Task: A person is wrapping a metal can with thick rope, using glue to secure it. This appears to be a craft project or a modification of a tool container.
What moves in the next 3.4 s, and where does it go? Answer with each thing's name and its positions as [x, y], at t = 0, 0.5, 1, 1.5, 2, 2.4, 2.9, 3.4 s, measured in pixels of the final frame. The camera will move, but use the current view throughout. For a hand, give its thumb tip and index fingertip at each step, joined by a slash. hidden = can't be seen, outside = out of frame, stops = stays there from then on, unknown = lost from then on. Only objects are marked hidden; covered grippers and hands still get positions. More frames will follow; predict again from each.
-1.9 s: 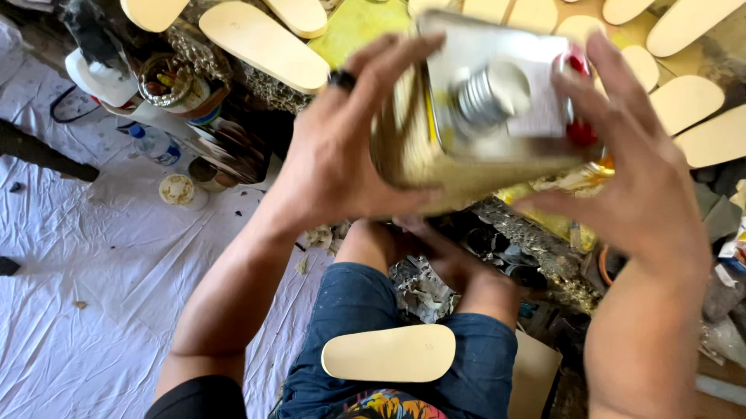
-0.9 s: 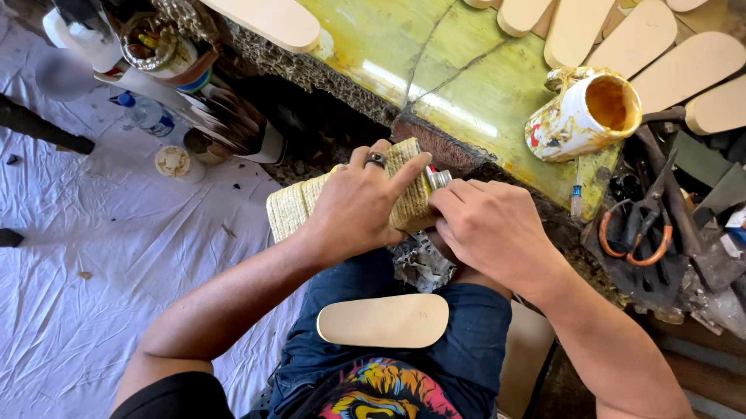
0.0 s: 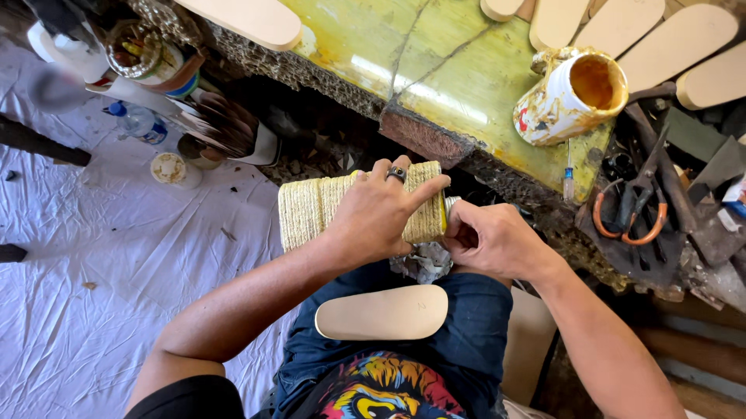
rope-wrapped metal can with red handle: [364, 209] [364, 209] [363, 152] [394, 168] [396, 197] [286, 181] [283, 178] [401, 271]
beige shoe sole: [381, 313] [381, 313] [381, 313] [381, 313] [385, 310] [442, 297] [478, 94] [450, 92]
thick beige rope: [425, 209] [429, 211] [454, 230] [611, 152] [534, 168] [414, 137] [402, 115] [459, 229]
left hand: [401, 243]/[441, 175] [404, 246]/[444, 173] [372, 200]/[361, 118] [352, 225]/[340, 123] [348, 258]/[323, 157] [256, 264]/[181, 154] [248, 260]/[169, 154] [342, 318]/[343, 226]
right hand: [446, 242]/[448, 233] [451, 229]/[454, 228] [475, 281]/[481, 279] [719, 183]/[726, 187] [450, 300]/[452, 288] [476, 304]/[474, 285] [519, 145]/[531, 116] [467, 245]/[459, 244]

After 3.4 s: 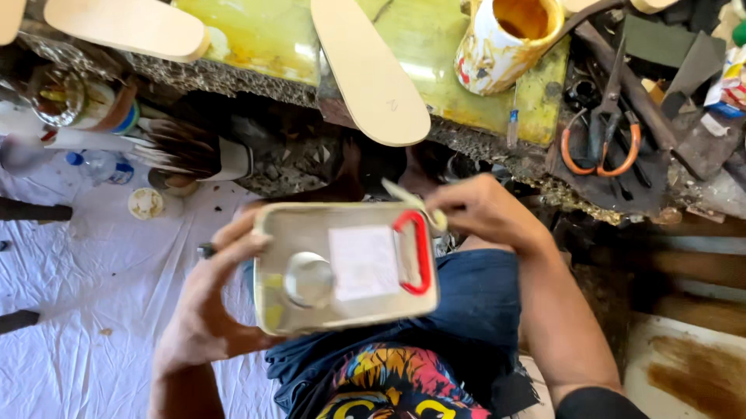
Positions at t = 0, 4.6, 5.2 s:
rope-wrapped metal can with red handle: [346, 268] [377, 174] [377, 174]
thick beige rope: [417, 205] [493, 253] [386, 226]
left hand: [298, 327]/[266, 238] [396, 201]/[403, 196] [360, 210]/[384, 246]
right hand: [428, 220]/[421, 220] [594, 281]/[550, 259] [414, 268]/[409, 259]

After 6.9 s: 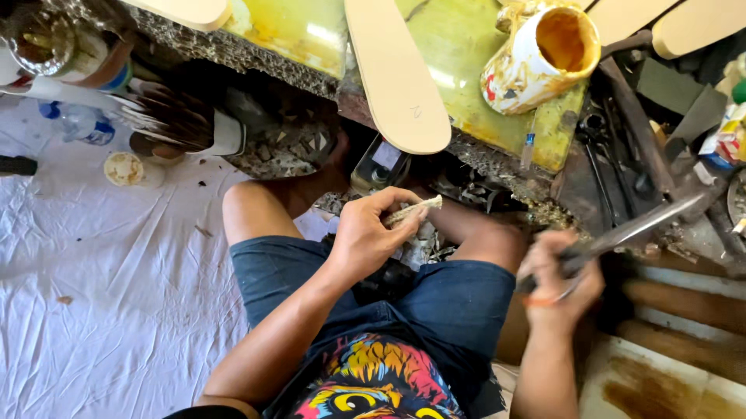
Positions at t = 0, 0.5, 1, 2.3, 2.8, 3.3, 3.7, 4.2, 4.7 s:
thick beige rope: [415, 211] [419, 223] [413, 224] [417, 216] [419, 200] [397, 199] [407, 189] stops
orange-handled scissors: [600, 247] [439, 248] [442, 254] [623, 173] stops
small screwdriver with blue and clear handle: [528, 144] [528, 144] [528, 144] [535, 138] [653, 69] [679, 93] [569, 211] [469, 209] [470, 218]
left hand: [423, 212]/[423, 203] [431, 225]/[429, 216] [428, 224]/[426, 215] [422, 222]/[417, 218] [422, 202]/[413, 204] [402, 202]/[400, 195] [414, 191]/[413, 181] [410, 198]/[409, 184] [410, 200]/[411, 184]
right hand: [532, 244]/[540, 241] [423, 268]/[423, 259] [428, 267]/[423, 268] [518, 150]/[539, 146] [655, 79]/[673, 59] [698, 95]/[703, 85] [576, 222]/[570, 203] [480, 216]/[482, 203] [480, 226]/[481, 212]

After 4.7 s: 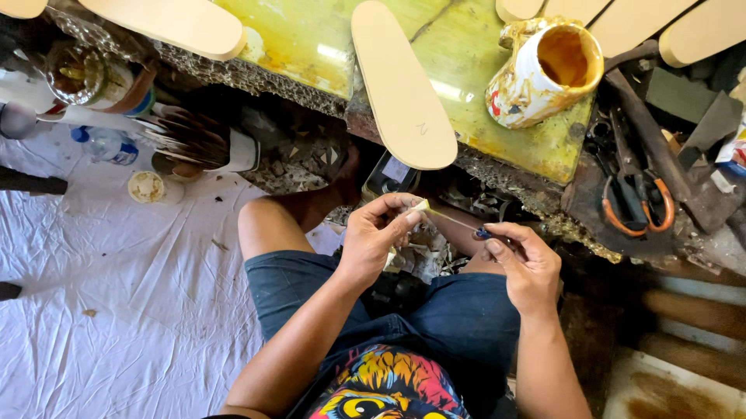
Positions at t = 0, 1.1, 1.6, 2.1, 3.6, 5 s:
beige shoe sole: [403, 87] [403, 87] [403, 87] [403, 87] [337, 226] [357, 232]
thick beige rope: [415, 209] [417, 218] [427, 217] [453, 262] [462, 240] [397, 227]
small screwdriver with blue and clear handle: [478, 232] [508, 221] [567, 147] [564, 159] stops
left hand: [417, 215]/[418, 199] [421, 220]/[418, 207] [440, 230]/[429, 218] [396, 194]/[380, 164] [357, 236]/[359, 218] [353, 215]/[357, 186]
right hand: [488, 239]/[489, 225] [515, 226]/[511, 215] [561, 152]/[585, 148] [471, 230]/[462, 225] [473, 231]/[472, 230] [400, 225]/[394, 227]

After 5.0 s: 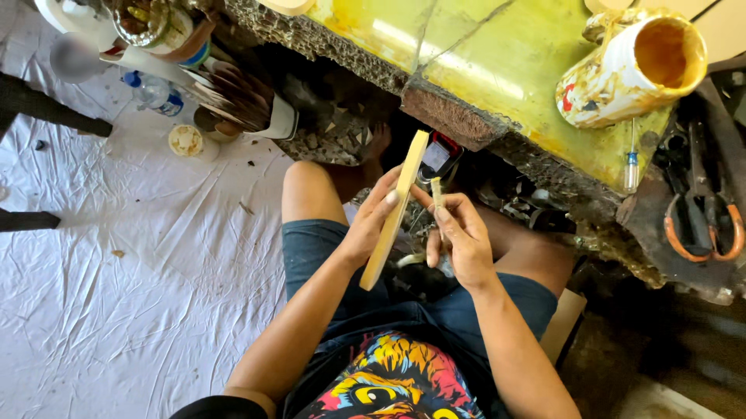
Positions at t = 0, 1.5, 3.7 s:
beige shoe sole: [394, 209] [384, 199] [307, 223]
thick beige rope: [438, 209] [470, 227] [609, 319]
left hand: [392, 191]/[399, 163] [390, 184]/[373, 151] [519, 338]/[539, 269]
right hand: [441, 208]/[435, 209] [477, 237]/[476, 226] outside

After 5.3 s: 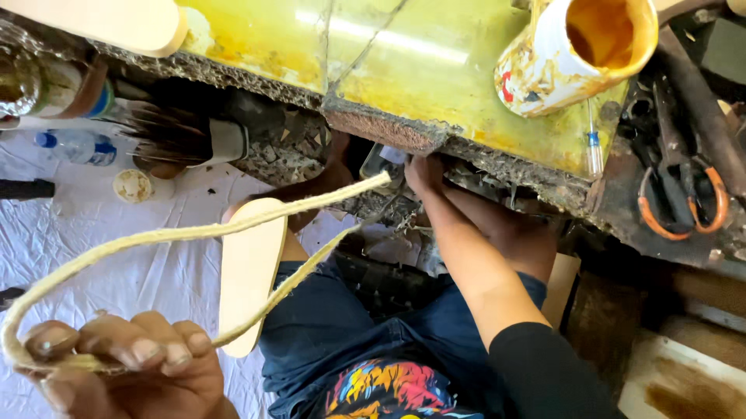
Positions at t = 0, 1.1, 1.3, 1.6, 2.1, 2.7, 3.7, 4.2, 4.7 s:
rope-wrapped metal can with red handle: [388, 165] [407, 190] [423, 205] [444, 240] [434, 249] [467, 275] [382, 251] [347, 272] [296, 177]
thick beige rope: [175, 235] [185, 140] hidden hidden hidden [338, 104] [338, 104] [397, 398] [396, 330]
left hand: [58, 386]/[62, 345] outside unknown
right hand: [405, 155]/[412, 172] [425, 187]/[438, 173] [455, 204]/[469, 189] [510, 234]/[523, 215] [527, 234]/[538, 216] [502, 266]/[520, 223] [462, 236]/[461, 196] [485, 410]/[463, 364] [424, 344]/[410, 338]

